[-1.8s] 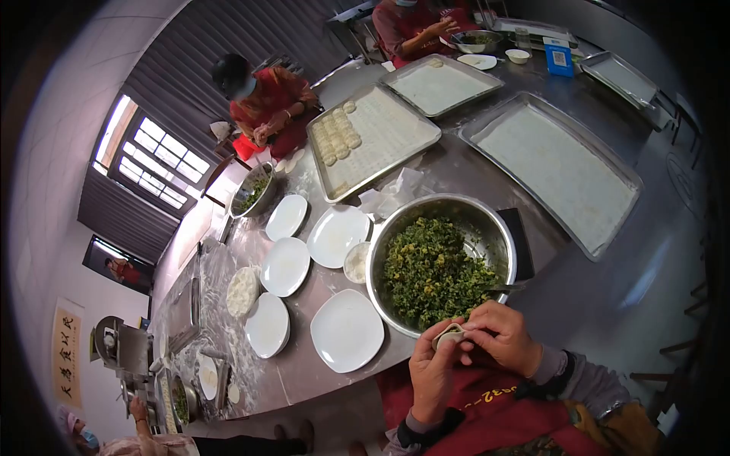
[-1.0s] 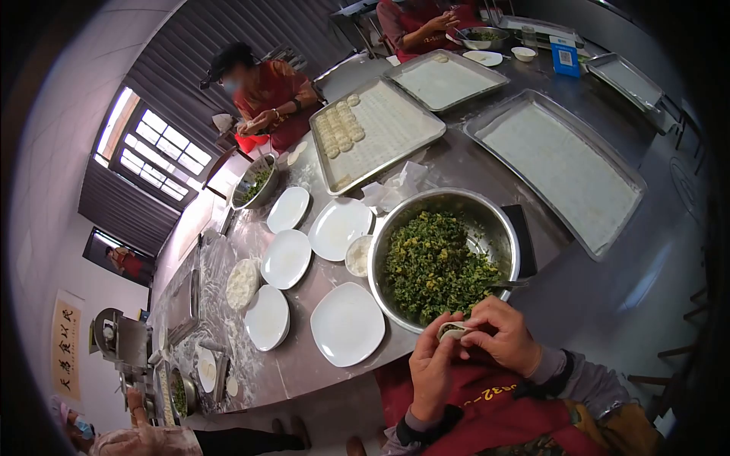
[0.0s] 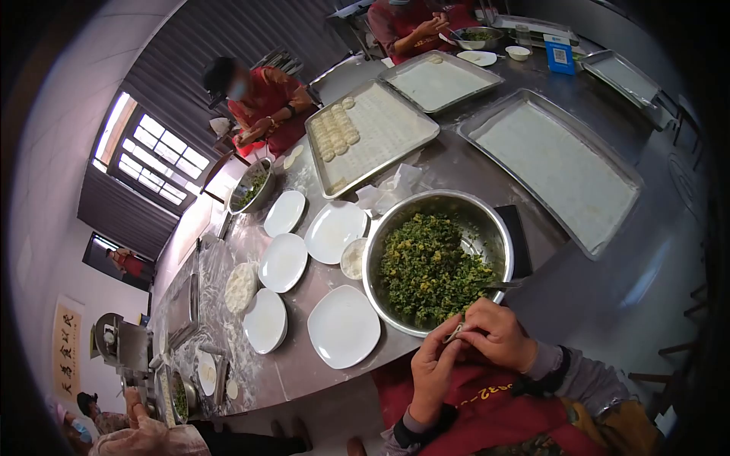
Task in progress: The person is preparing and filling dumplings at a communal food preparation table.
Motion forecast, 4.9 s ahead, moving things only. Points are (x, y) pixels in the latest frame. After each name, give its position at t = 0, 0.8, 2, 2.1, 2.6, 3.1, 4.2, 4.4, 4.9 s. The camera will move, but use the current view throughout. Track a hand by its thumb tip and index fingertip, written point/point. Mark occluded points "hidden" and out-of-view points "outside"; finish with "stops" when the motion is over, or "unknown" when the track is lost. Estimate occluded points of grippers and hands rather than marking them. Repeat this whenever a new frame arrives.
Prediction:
white dumpling with green filling: (454, 333) (447, 333) (453, 334) (452, 334) (452, 328) (452, 341) (457, 350) (456, 348) (463, 330)
left hand: (457, 343)/(453, 318) (451, 340)/(446, 316) (452, 340)/(442, 313) (449, 338)/(437, 312) (454, 339)/(444, 312) (452, 348)/(426, 315) (464, 348)/(454, 332) (464, 349)/(451, 332) (457, 346)/(454, 318)
right hand: (461, 335)/(467, 328) (455, 332)/(458, 325) (458, 331)/(456, 325) (460, 329)/(458, 325) (456, 333)/(460, 328) (448, 352)/(432, 324) (463, 350)/(455, 343) (462, 347)/(454, 340) (467, 328)/(461, 319)

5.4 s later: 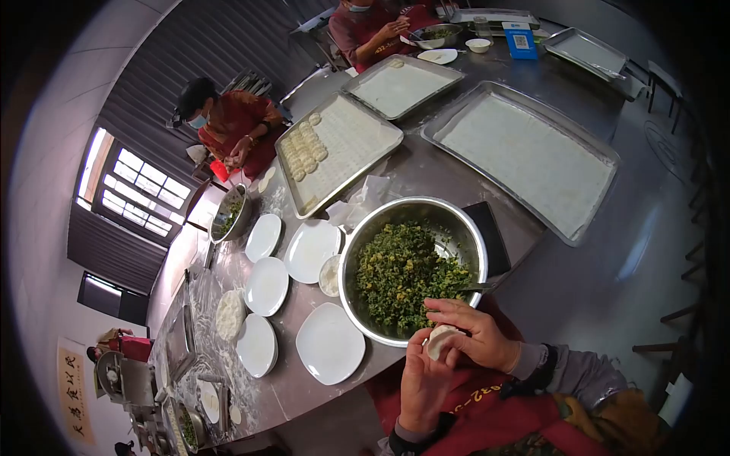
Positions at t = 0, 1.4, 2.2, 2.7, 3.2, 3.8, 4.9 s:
white dumpling with green filling: (443, 340) (437, 351) (436, 363) (443, 364) (443, 350) (443, 347) (398, 382)
left hand: (407, 357)/(429, 328) (399, 358)/(433, 332) (411, 353)/(450, 340) (404, 353)/(449, 335) (391, 354)/(438, 325) (390, 356)/(437, 323) (356, 391)/(398, 354)
right hand: (446, 337)/(433, 319) (435, 351)/(421, 345) (443, 371)/(439, 369) (450, 363)/(440, 364) (445, 345)/(436, 341) (448, 342)/(432, 324) (410, 385)/(389, 371)

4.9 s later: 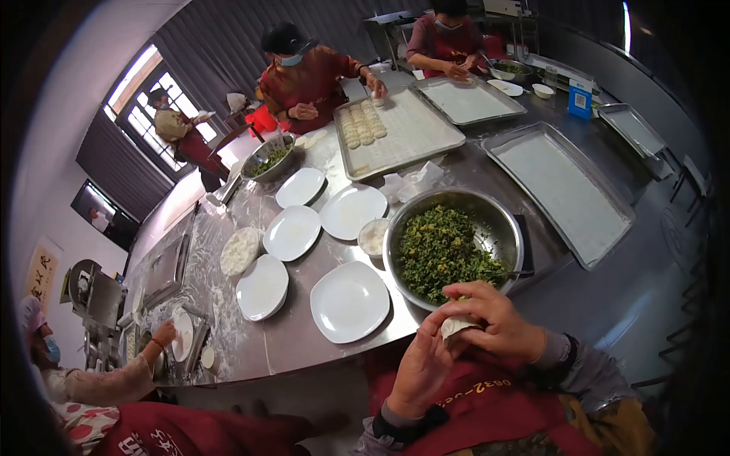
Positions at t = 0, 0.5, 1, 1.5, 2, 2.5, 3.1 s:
white dumpling with green filling: (455, 327) (456, 325) (470, 322) (474, 320) (470, 325) (477, 317) (476, 327)
left hand: (416, 327)/(453, 304) (424, 326)/(461, 305) (436, 317)/(470, 301) (441, 314)/(473, 299) (452, 318)/(477, 300) (449, 309)/(483, 294) (442, 319)/(467, 298)
right hand: (463, 334)/(451, 313) (466, 325)/(464, 317) (475, 322)/(470, 312) (477, 327)/(471, 314) (478, 324)/(474, 320) (487, 314)/(480, 309) (480, 334)/(465, 311)

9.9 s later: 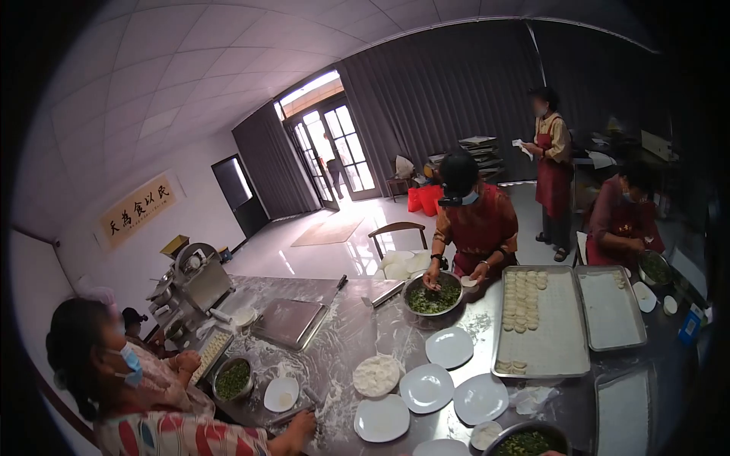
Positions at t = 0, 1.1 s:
left hand: outside outside/(579, 445)

